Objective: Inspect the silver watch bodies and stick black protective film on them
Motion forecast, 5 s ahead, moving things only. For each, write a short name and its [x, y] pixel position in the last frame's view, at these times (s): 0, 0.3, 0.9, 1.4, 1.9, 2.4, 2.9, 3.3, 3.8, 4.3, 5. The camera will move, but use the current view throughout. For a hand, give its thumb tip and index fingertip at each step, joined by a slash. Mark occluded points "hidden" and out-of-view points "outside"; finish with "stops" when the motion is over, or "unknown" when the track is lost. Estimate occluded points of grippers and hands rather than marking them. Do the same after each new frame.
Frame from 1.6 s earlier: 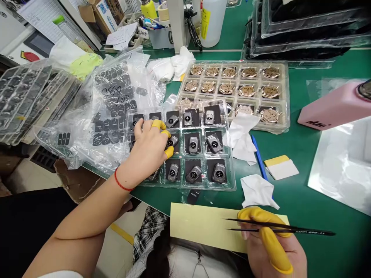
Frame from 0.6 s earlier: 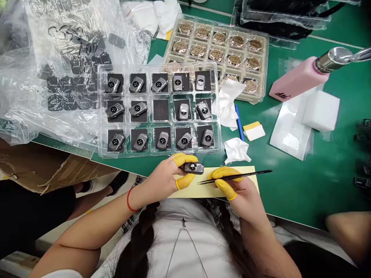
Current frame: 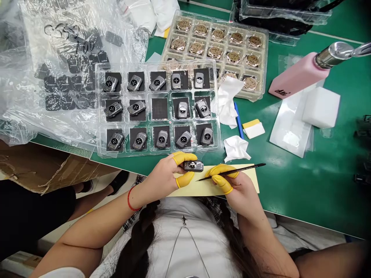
black tweezers: [232, 171] [236, 168] [232, 168] [246, 164] [242, 161] [241, 161] [251, 163] [240, 162] [242, 163] [242, 162] [259, 172]
left hand: [192, 174]/[197, 160] [193, 175]/[197, 160] [192, 175]/[198, 161] [194, 176]/[199, 163] [193, 177]/[199, 163] [193, 176]/[198, 164] [192, 178]/[198, 165] [197, 178]/[198, 162] stops
right hand: [212, 176]/[207, 179] [220, 171]/[219, 177] [215, 171]/[213, 176] [227, 166]/[223, 168] [221, 163]/[219, 169] [219, 163]/[217, 171] [232, 164]/[229, 163] [221, 163]/[218, 167] [222, 163]/[219, 167] [221, 162]/[218, 168] [245, 166]/[244, 167]

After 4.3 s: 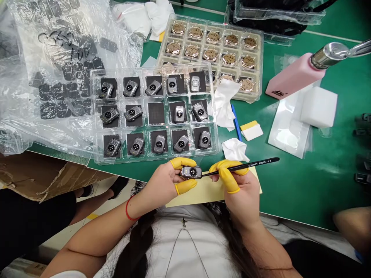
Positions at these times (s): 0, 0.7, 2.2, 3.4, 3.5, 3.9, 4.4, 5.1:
silver watch body: [192, 172] [189, 176] hidden [153, 114] stops
silver watch body: [179, 114] [179, 114] [186, 117] [189, 169] stops
black tweezers: [240, 167] [257, 177] [237, 178] [216, 177] [217, 177] [226, 173] stops
left hand: [198, 183]/[195, 166] [196, 184]/[191, 170] [189, 128]/[188, 114] [191, 179]/[196, 164] [191, 180]/[194, 163] stops
right hand: [219, 167]/[216, 173] [244, 171]/[243, 172] [219, 183]/[216, 178] [200, 185]/[195, 184] [202, 184]/[197, 182] [209, 178]/[205, 175] [206, 179]/[203, 176] [208, 178]/[207, 179]

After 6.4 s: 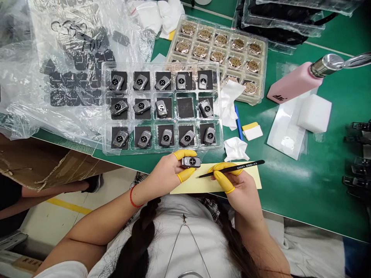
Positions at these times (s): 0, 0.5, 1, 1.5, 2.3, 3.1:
silver watch body: [192, 161] [192, 162] [190, 160] [190, 161] [191, 161] [169, 124]
black tweezers: [231, 169] [227, 170] [236, 163] [234, 162] [234, 162] [290, 186]
left hand: [195, 171]/[197, 156] [195, 171]/[197, 156] [196, 171]/[197, 154] [196, 171]/[196, 153] [197, 170]/[196, 152] [175, 125]/[172, 111]
right hand: [213, 173]/[212, 172] [211, 174]/[210, 177] [222, 162]/[223, 161] [219, 162]/[220, 160] [219, 162]/[220, 160] [270, 179]/[269, 174]

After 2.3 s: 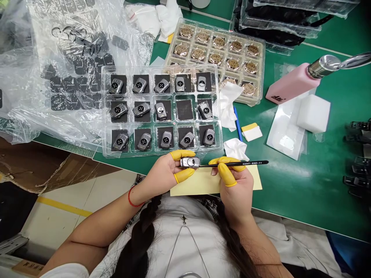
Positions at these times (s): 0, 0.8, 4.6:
silver watch body: [191, 162] [171, 121] [184, 112]
black tweezers: [234, 164] [281, 186] hidden
left hand: [197, 172]/[195, 154] [174, 127]/[171, 113] unknown
right hand: [219, 164]/[219, 162] [270, 180]/[268, 176] unknown

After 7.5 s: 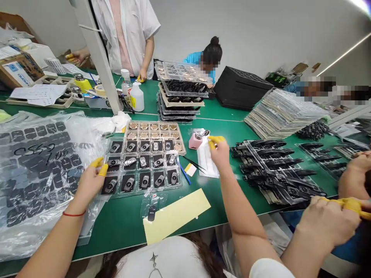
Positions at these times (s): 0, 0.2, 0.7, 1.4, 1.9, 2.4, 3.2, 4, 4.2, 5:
yellow backing sheet: [177, 216] [177, 216] [175, 226] [54, 155] stops
small crumpled white wipe: [212, 144] [208, 148] [196, 162] [178, 182] [175, 180] [174, 180] [166, 187] [163, 185] [159, 180] hidden
left hand: [110, 165]/[105, 158] [129, 191]/[129, 177] [127, 234]/[141, 224] [121, 182]/[105, 162] [149, 192]/[146, 171] [150, 192]/[146, 170] [149, 191]/[146, 170] [149, 193]/[146, 171] [149, 193]/[145, 170] [140, 194]/[131, 173]
right hand: [209, 142]/[204, 139] [204, 134]/[202, 133] [202, 136]/[200, 137] [180, 181]/[172, 178] [178, 184]/[173, 185] [177, 182]/[174, 184] [171, 183]/[164, 180] [165, 187]/[162, 189] [163, 184]/[161, 188] [152, 189]/[152, 197]

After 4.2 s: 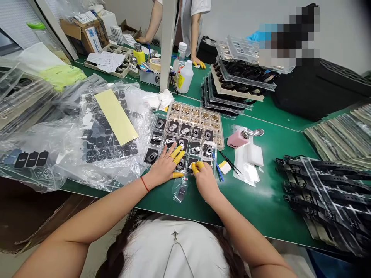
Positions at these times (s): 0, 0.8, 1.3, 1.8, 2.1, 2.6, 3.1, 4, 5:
left hand: [183, 175]/[183, 153] [174, 173]/[170, 151] [159, 169]/[149, 140] [159, 169]/[146, 139] [159, 170]/[146, 140] [159, 170]/[147, 140] [159, 170]/[147, 140] [157, 167]/[144, 140] [156, 167]/[145, 140]
right hand: [196, 171]/[192, 174] [186, 172]/[183, 179] [170, 167]/[167, 171] [159, 154]/[157, 157] [160, 142]/[159, 147] [160, 145]/[160, 149] [176, 148]/[172, 151] [197, 153]/[191, 155] [210, 141]/[209, 140]

